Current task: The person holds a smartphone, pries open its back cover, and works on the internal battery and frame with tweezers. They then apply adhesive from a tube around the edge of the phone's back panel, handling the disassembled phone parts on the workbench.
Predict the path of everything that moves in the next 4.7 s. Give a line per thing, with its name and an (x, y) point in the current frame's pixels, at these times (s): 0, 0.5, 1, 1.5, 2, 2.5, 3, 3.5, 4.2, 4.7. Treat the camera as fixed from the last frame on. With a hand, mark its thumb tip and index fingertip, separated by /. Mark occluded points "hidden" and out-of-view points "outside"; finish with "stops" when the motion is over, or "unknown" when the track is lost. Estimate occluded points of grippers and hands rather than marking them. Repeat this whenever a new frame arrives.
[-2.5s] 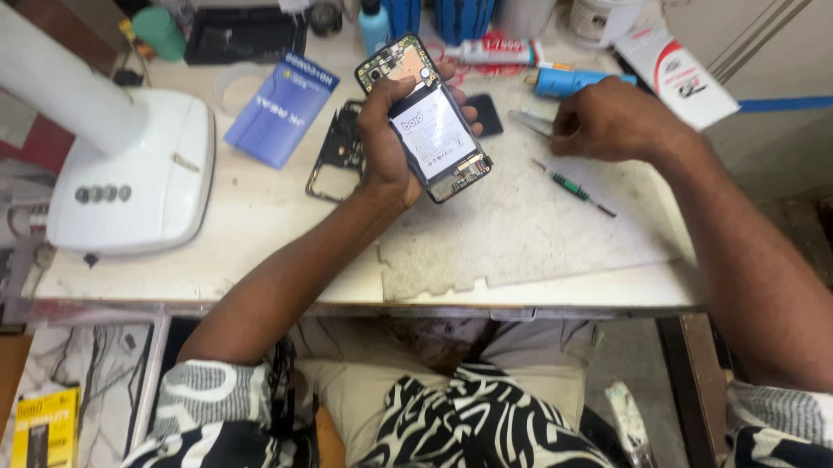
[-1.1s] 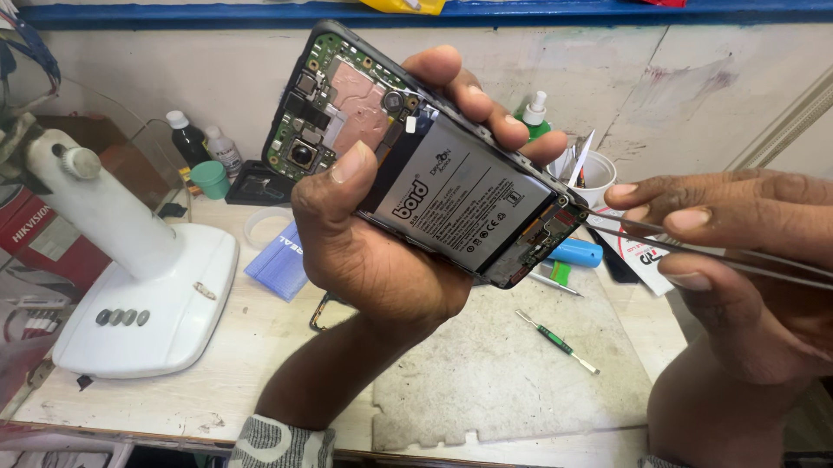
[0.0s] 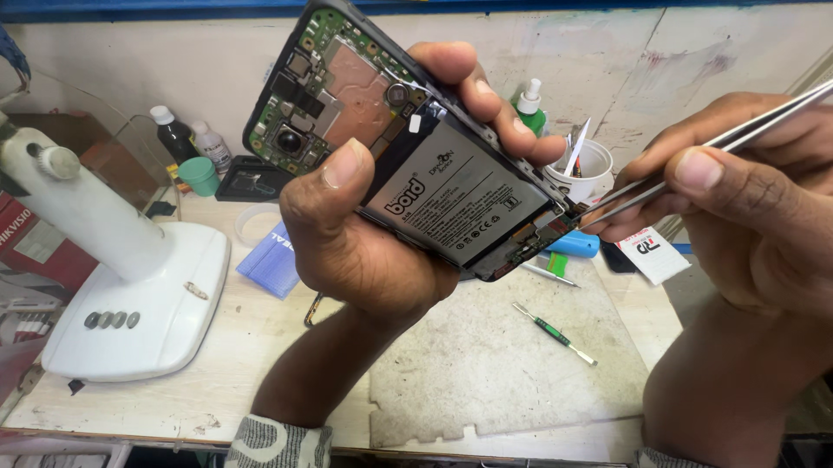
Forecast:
opened smartphone body with battery: (416, 146) (419, 143) (407, 136) (415, 115) (458, 142) (459, 127) (459, 113) (470, 115) (466, 122) (453, 153)
teal-backed display panel: hidden hidden hidden hidden hidden (451, 158) (449, 146) (452, 146) (435, 147) hidden
metal tweezers: (709, 151) (702, 149) (754, 194) (587, 167) (513, 154) (520, 138) (530, 127) (531, 123) (543, 131) (734, 208)
left hand: (347, 156)/(439, 101) (345, 145)/(436, 93) (326, 139)/(424, 95) (348, 77)/(435, 42) (423, 79)/(464, 94) (405, 90)/(446, 95) (437, 106)/(472, 98) (413, 93)/(450, 92) (379, 86)/(438, 83) (336, 97)/(465, 97)
right hand: (700, 157)/(649, 162) (701, 152)/(638, 161) (798, 162)/(712, 181) (485, 246)/(516, 117) (486, 215)/(512, 171) (486, 191)/(504, 169) (491, 172)/(508, 160) (486, 168)/(508, 148) (486, 176)/(517, 158) (760, 215)/(703, 161)

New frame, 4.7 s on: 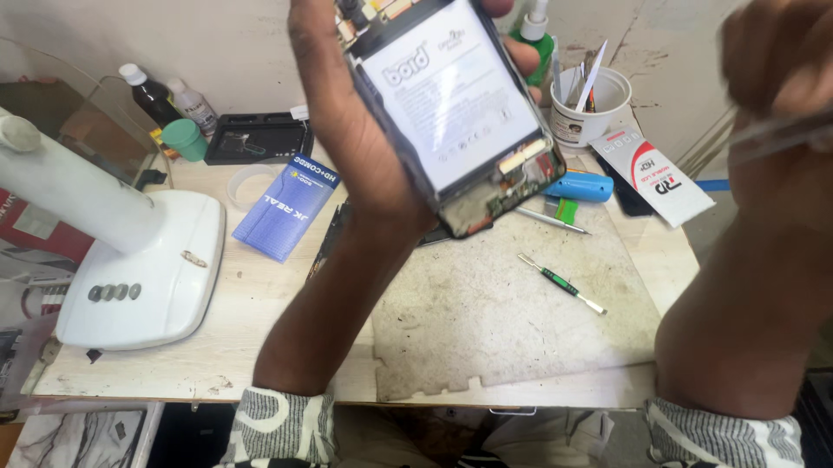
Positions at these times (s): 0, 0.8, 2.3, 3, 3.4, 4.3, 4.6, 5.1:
opened smartphone body with battery: (440, 91) (415, 106) (408, 99) (409, 105) (375, 116) (379, 111) stops
metal tweezers: (774, 134) (683, 195) (682, 151) (732, 148) (752, 211) (737, 154) (743, 143) (727, 134)
left hand: (295, 31)/(450, 19) (220, 24)/(452, 45) (215, 63)/(431, 29) (210, 88)/(438, 50) (169, 103)/(422, 65) (176, 104)/(432, 67) (177, 103)/(427, 65) (197, 107)/(421, 56)
right hand: (805, 141)/(740, 78) (725, 196)/(677, 182) (669, 128)/(635, 169) (699, 120)/(695, 144) (677, 160)/(669, 155) (594, 173)/(589, 137) (604, 161)/(597, 154) (582, 156)/(589, 147)

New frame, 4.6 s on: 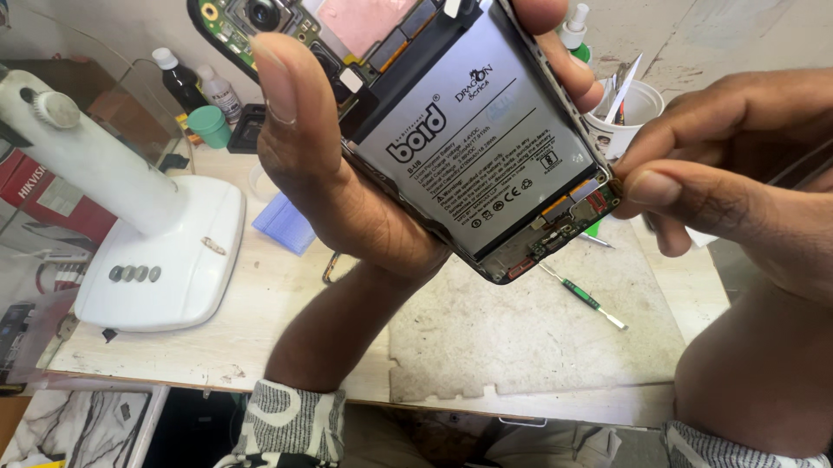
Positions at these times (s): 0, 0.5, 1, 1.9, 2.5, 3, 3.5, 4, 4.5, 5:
opened smartphone body with battery: (432, 107) (430, 108) (409, 102) hidden (504, 94) (602, 85) (699, 54) (521, 271) (506, 299) (501, 312)
teal-backed display panel: hidden hidden hidden hidden (435, 125) (484, 110) (495, 108) (405, 187) (413, 205) (445, 222)
metal tweezers: (800, 166) (783, 155) (735, 239) (657, 223) (766, 165) (789, 143) (658, 229) (610, 261) (576, 277) (526, 239)
left hand: (231, 89)/(486, 67) (251, 94)/(479, 56) (261, 94)/(427, 18) (332, 89)/outside (469, 88)/(313, 69) (338, 94)/outside (354, 51)/(502, 27) (364, 122)/(421, 128) (386, 144)/(441, 155) (424, 181)/(467, 178)
right hand: (648, 175)/(640, 167) (624, 169)/(632, 160) (555, 279)/(606, 91) (521, 239)/(589, 70) (568, 230)/(610, 69) (653, 179)/(635, 67) (798, 78)/(648, 60) (597, 284)/(560, 308) (543, 289)/(574, 325) (489, 249)/(497, 268)

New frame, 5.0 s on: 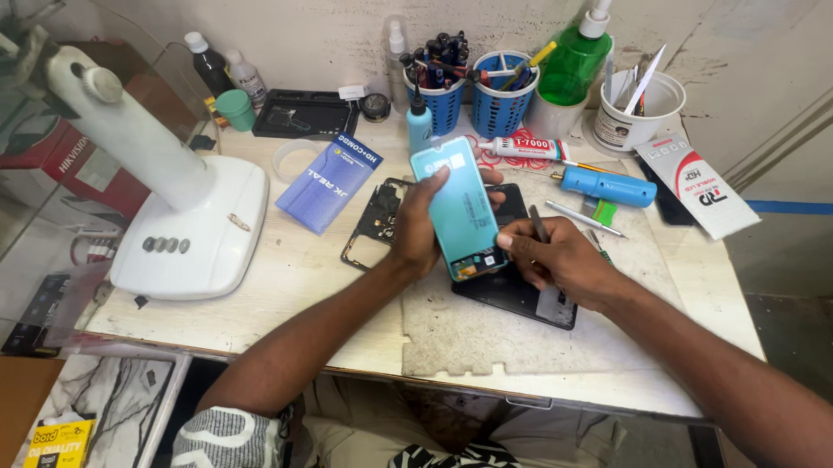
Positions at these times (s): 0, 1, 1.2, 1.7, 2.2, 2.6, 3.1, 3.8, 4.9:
teal-backed display panel: (459, 208) (498, 208) (503, 210) (508, 193) (491, 190) (473, 200) (478, 197) (337, 173) (329, 160)
metal tweezers: (539, 227) (604, 212) (605, 211) (609, 213) (582, 242) (560, 247) (555, 252) (580, 257) (562, 254)
blue packaging sleeve: (328, 182) (328, 182) (328, 182) (337, 175) (456, 208) (475, 180) (498, 190) (355, 182) (348, 165)
left hand: (441, 166)/(483, 165) (459, 158)/(475, 167) (386, 139)/(356, 116) (353, 143)/(335, 117) (430, 153)/(456, 151) (470, 169)/(465, 156) (473, 169)/(475, 170) (335, 157)/(332, 135) (312, 144)/(314, 117)
right hand: (502, 236)/(509, 256) (569, 221)/(561, 214) (569, 217)/(562, 211) (571, 206)/(564, 203) (547, 215)/(547, 212) (524, 235)/(527, 235) (517, 246)/(515, 243) (546, 232)/(530, 219) (527, 264)/(516, 242)

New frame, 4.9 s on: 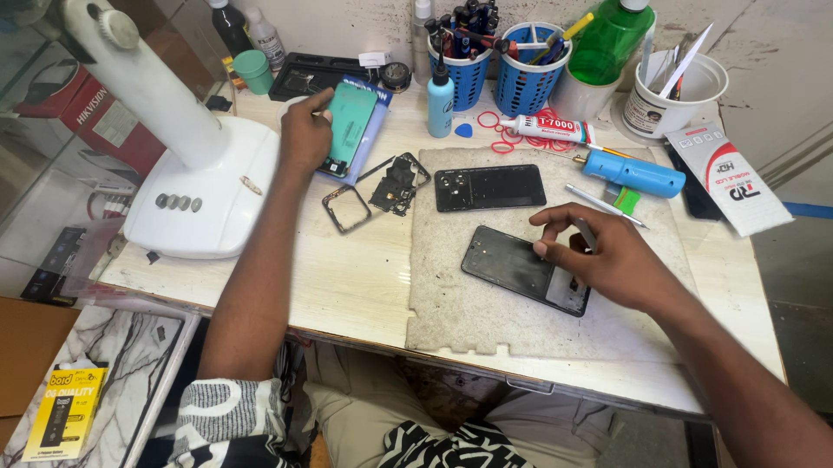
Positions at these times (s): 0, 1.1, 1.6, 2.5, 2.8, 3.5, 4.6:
teal-backed display panel: (345, 127) (358, 144) (356, 141) (369, 128) (346, 145) stops
metal tweezers: (583, 234) hidden (591, 226) (439, 145) (467, 139) stops
blue packaging sleeve: (364, 133) (371, 149) (368, 148) (381, 138) (358, 150) stops
T-7000 adhesive tube: (549, 127) (549, 127) (549, 127) (549, 127) (523, 124) (585, 167) (621, 160)
small adhesive tube cap: (506, 124) (506, 124) (506, 124) hidden hidden (515, 151) (464, 125)
left hand: (329, 113)/(332, 85) (337, 126)/(352, 101) (328, 133)/(334, 111) (362, 126)/(373, 117) (387, 133)/(396, 127) (520, 164)/(535, 133) (469, 121)/(446, 166)
right hand: (540, 249)/(531, 226) (434, 215)/(412, 201) (579, 233)/(558, 206) (458, 152)/(442, 143) (534, 135)/(524, 114) (549, 183)/(549, 141) (566, 177)/(580, 132)

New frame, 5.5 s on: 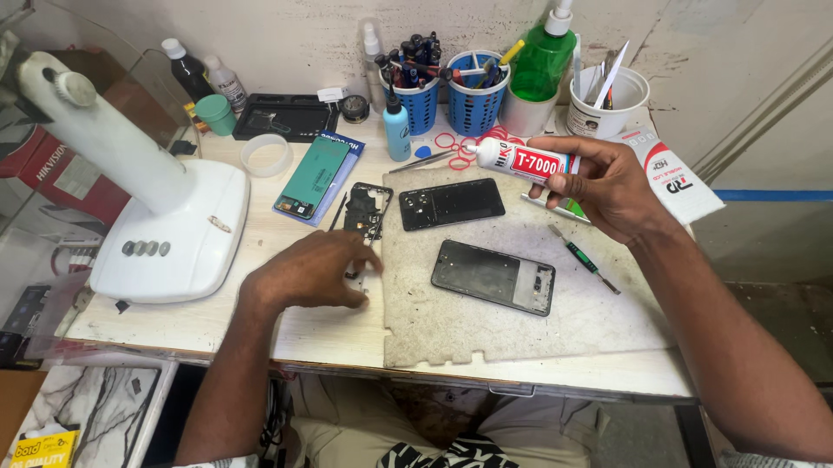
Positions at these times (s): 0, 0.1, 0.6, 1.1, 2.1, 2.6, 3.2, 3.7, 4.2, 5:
opened smartphone body with battery: (493, 277) (493, 277) (494, 279) (507, 218) (508, 246) (497, 220) stops
T-7000 adhesive tube: (525, 160) (522, 167) (531, 157) (544, 165) (526, 223) stops
left hand: (366, 305)/(372, 272) (410, 296)/(411, 245) (480, 282)/(476, 253) (478, 203)/(492, 198) (465, 207)/(519, 200) stops
right hand: (552, 180)/(535, 145) (554, 179)/(540, 146) (564, 170)/(558, 133) (584, 177)/(583, 141) (570, 218)/(564, 188) (571, 221)/(569, 194) stops

